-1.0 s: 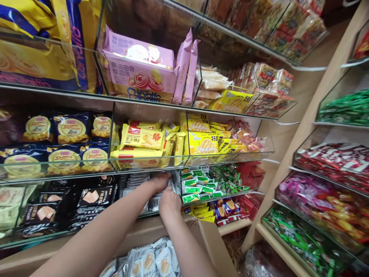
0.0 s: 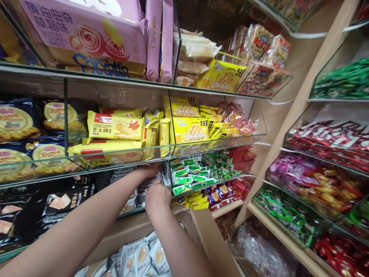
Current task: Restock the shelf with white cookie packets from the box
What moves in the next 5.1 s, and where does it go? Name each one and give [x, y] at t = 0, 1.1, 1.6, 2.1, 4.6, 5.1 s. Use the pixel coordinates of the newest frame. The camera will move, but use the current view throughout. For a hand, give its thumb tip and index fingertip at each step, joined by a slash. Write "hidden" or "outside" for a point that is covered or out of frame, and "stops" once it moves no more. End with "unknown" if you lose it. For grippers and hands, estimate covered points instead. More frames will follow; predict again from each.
left hand: [162, 171]/[160, 169] [162, 169]/[160, 167] [163, 171]/[161, 170] [159, 181]/[157, 180] unknown
right hand: [152, 188]/[162, 178] [161, 186]/[158, 185] [161, 182]/[157, 181] [159, 184]/[158, 185] [154, 204]/[153, 197] [154, 207]/[154, 197]

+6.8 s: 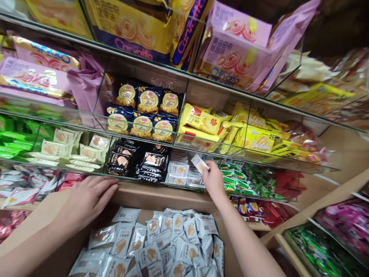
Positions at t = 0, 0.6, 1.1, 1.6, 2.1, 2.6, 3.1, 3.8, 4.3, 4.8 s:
white cookie packet: hidden hidden hidden [152, 256] [140, 249] [203, 168] hidden hidden hidden hidden
left hand: [116, 188]/[117, 186] [108, 189]/[115, 186] [119, 187]/[114, 192] [121, 192]/[112, 197] [135, 252]/[147, 223] [115, 190]/[119, 181] [106, 193]/[114, 186] [116, 190]/[117, 179] [120, 193]/[120, 181] [136, 226]/[145, 212]

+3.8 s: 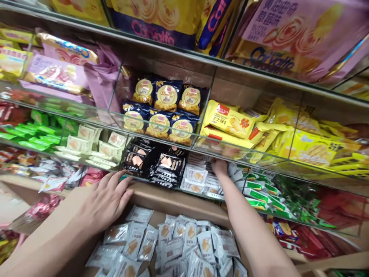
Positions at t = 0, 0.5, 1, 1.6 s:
white cookie packet: hidden hidden [165, 251] [178, 231]
left hand: [130, 190]/[131, 177] [133, 193]/[134, 180] [147, 235]/[158, 219] [177, 232]/[173, 221]
right hand: [214, 159]/[214, 157] [204, 211]/[200, 209] [174, 249]/[171, 248] [195, 242]/[187, 230]

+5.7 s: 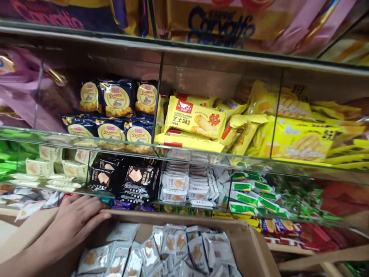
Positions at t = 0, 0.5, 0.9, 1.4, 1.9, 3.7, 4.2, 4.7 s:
left hand: [105, 217]/[95, 223] [104, 227]/[98, 227] [113, 227]/[109, 221] outside outside/[166, 252] unknown

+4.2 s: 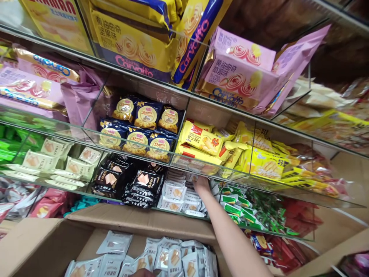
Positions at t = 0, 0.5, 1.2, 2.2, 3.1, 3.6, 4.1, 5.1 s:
white cookie packet: hidden hidden [160, 261] outside hidden hidden hidden hidden
right hand: [194, 179]/[195, 174] [197, 181]/[193, 173] outside/[168, 268] outside/[171, 258] [195, 182]/[195, 179] [198, 182]/[199, 176] outside [209, 229]/[211, 216]

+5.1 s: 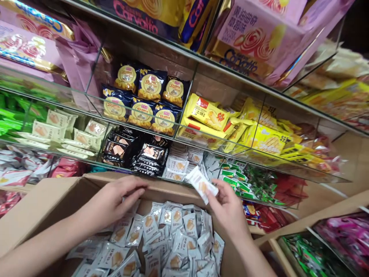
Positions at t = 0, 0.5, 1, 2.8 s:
left hand: [144, 194]/[150, 187] [126, 190]/[134, 183] [126, 189]/[134, 182] [127, 187]/[134, 178]

